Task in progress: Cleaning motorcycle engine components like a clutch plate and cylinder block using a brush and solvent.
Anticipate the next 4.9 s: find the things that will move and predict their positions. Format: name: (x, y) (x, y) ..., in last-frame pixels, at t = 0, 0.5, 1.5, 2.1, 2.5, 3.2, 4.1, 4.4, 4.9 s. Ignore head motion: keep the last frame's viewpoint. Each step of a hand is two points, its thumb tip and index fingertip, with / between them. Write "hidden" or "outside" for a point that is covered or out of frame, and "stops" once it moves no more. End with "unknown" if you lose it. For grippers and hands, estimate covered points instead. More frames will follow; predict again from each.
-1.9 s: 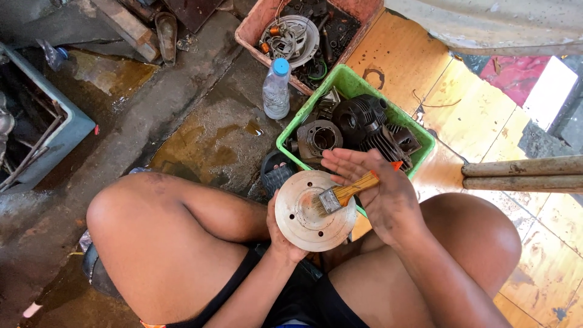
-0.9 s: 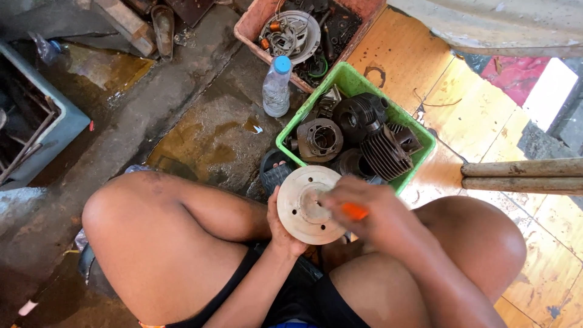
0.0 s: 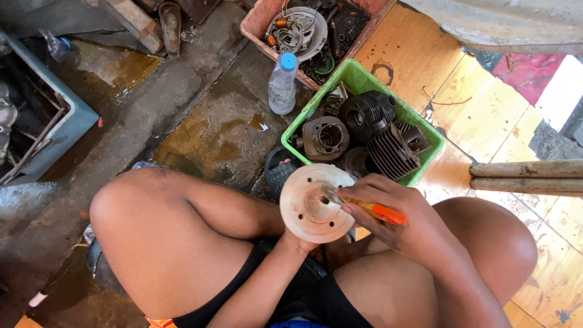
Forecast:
paintbrush with orange-tipped wooden handle: (361, 205) (363, 207) (394, 191) (400, 192) (406, 193) (358, 211) (342, 224) (339, 225) (350, 206)
round finned cylinder head with pale flat face: (319, 202) (318, 206) (308, 177) (322, 176) (317, 179) (327, 178) (333, 186) stops
left hand: (288, 186)/(314, 182) (289, 184)/(314, 180) (290, 192)/(296, 181) (296, 185)/(297, 163) (267, 192)/(311, 163) (287, 174)/(323, 170) (296, 176)/(331, 179) (300, 183)/(332, 189) (293, 176)/(336, 179)
right hand: (347, 210)/(340, 200) (352, 210)/(343, 204) (371, 190)/(368, 179) (380, 185)/(374, 177) (393, 184)/(382, 175) (344, 206)/(335, 192) (328, 223)/(343, 229) (324, 222)/(343, 229) (329, 208)/(346, 215)

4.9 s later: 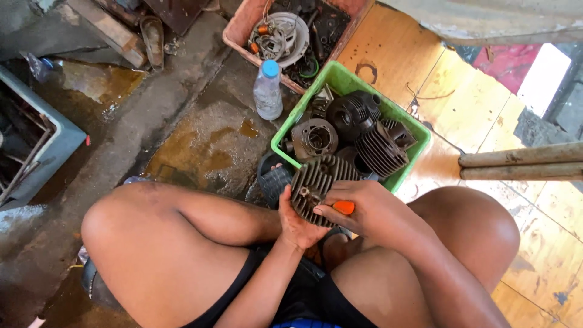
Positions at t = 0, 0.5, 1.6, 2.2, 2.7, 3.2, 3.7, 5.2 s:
paintbrush with orange-tipped wooden handle: (339, 205) (336, 208) (336, 204) (377, 176) (378, 173) (338, 70) (353, 40) (248, 33)
round finned cylinder head with pale flat face: (325, 188) (326, 186) (324, 188) (328, 194) (328, 191) (319, 176) (312, 148) hidden
left hand: (283, 179)/(326, 178) (292, 180)/(329, 180) (290, 171)/(325, 180) (288, 179)/(328, 174) (292, 181)/(326, 175) (283, 164)/(307, 167) (301, 149)/(292, 159) (302, 127)/(293, 127)
right hand: (319, 208)/(336, 214) (316, 212)/(338, 218) (313, 208)/(333, 214) (356, 171)/(367, 188) (354, 159)/(364, 178) (322, 56)/(350, 87) (329, 29)/(356, 67) (218, 36)/(260, 59)

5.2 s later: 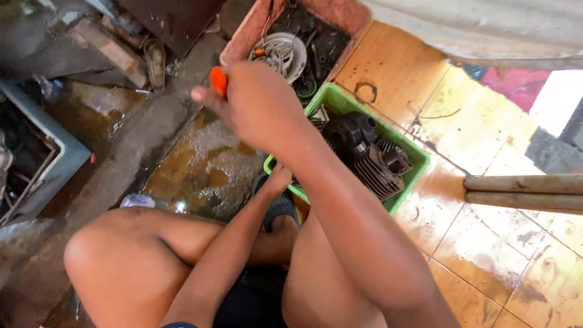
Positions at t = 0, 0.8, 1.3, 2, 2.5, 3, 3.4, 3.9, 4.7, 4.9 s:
paintbrush with orange-tipped wooden handle: (220, 84) (357, 116) (340, 117) (361, 121) (356, 117) (384, 142) (390, 145) (385, 142) (395, 146) (394, 151)
left hand: (293, 156)/(287, 152) (294, 155)/(285, 155) (298, 160)/(296, 159) (292, 161)/(287, 156) (298, 164)/(291, 158) (298, 167)/(292, 159) (302, 164)/(294, 152) (298, 169)/(291, 158) (302, 157)/(282, 155) (300, 157)/(282, 155)
right hand: (189, 89)/(234, 107) (335, 124)/(360, 126) (334, 123)/(346, 124) (360, 127)/(370, 121) (336, 136)/(372, 110) (348, 123)/(367, 121) (350, 124)/(364, 125) (346, 125)/(364, 122) (361, 133)/(372, 125) (355, 151)/(378, 132)

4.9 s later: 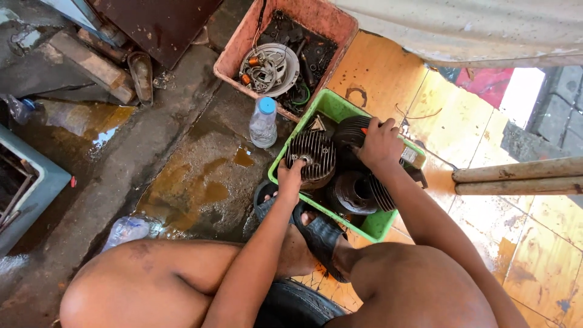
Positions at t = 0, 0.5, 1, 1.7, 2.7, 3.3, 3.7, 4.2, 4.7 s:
paintbrush with orange-tipped wooden handle: (394, 146) (391, 147) (384, 129) (395, 127) (406, 129) (394, 130) (389, 131) (378, 144) (366, 138)
round finned cylinder head with pale flat face: (311, 156) (307, 153) (301, 148) (315, 133) (341, 127) (341, 130) (340, 123) stops
black finned cylinder block: (356, 138) (356, 135) (359, 130) (367, 124) (380, 124) (370, 129) (367, 127) (350, 135) (337, 143)
left hand: (303, 159)/(282, 160) (301, 161)/(280, 161) (299, 158)/(284, 151) (309, 150)/(295, 143) (329, 133)/(313, 124) (338, 142)/(322, 129) (319, 147)/(317, 135) (350, 154)/(327, 109) (337, 158)/(328, 121)
right hand: (355, 150)/(377, 129) (353, 149)/(376, 125) (363, 143)/(386, 120) (370, 139)/(398, 117) (377, 136)/(411, 119) (369, 140)/(399, 122) (368, 139)/(395, 118) (354, 152)/(365, 123) (339, 157)/(354, 122)

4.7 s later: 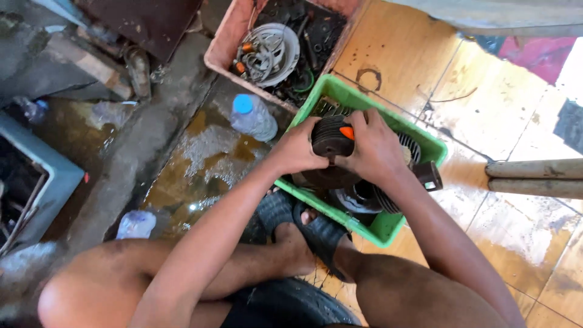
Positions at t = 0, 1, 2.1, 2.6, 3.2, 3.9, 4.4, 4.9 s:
paintbrush with orange-tipped wooden handle: (364, 140) (333, 137) (349, 162) (350, 172) (366, 155) (363, 178) stops
black finned cylinder block: (332, 146) (318, 171) (310, 183) (304, 178) (315, 152) (317, 165) (321, 167) (323, 163)
left hand: (331, 163)/(324, 119) (323, 164)/(306, 154) (299, 155)/(298, 152) (299, 154)/(326, 179) (288, 153)/(295, 147) (305, 164)/(295, 140) (310, 160)/(301, 139) (315, 154)/(305, 135)
right hand: (334, 162)/(351, 121) (315, 164)/(330, 136) (315, 193)/(316, 155) (310, 205)/(311, 168) (351, 163)/(348, 137) (341, 153)/(350, 171) (346, 152)/(352, 168) (350, 148)/(357, 164)

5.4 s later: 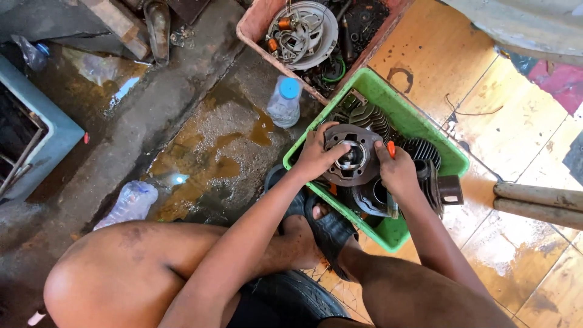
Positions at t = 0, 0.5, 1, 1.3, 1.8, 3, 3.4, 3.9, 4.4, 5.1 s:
paintbrush with orange-tipped wooden handle: (392, 178) (431, 165) (423, 188) (400, 189) (390, 177) (387, 152) (406, 158) (441, 155) (370, 162) (363, 172)
black finned cylinder block: (351, 155) (353, 156) (350, 157) (348, 156) (332, 154) (348, 152) (359, 162) (325, 154) (327, 165) (332, 168)
left hand: (347, 146)/(337, 123) (345, 147)/(336, 124) (349, 150)/(337, 126) (347, 157)/(330, 127) (329, 161)/(303, 127) (351, 168)/(338, 118) (362, 182)/(358, 129) (305, 180)/(298, 139) (313, 189)/(309, 157) (323, 168)/(321, 140)
right hand: (381, 143)/(381, 158) (442, 133)/(420, 138) (454, 155)/(425, 169) (401, 152)/(392, 160) (388, 143)/(378, 150) (382, 147)/(369, 154) (400, 149)/(383, 153) (416, 135)/(413, 152) (344, 164)/(348, 164) (351, 176)/(341, 163)

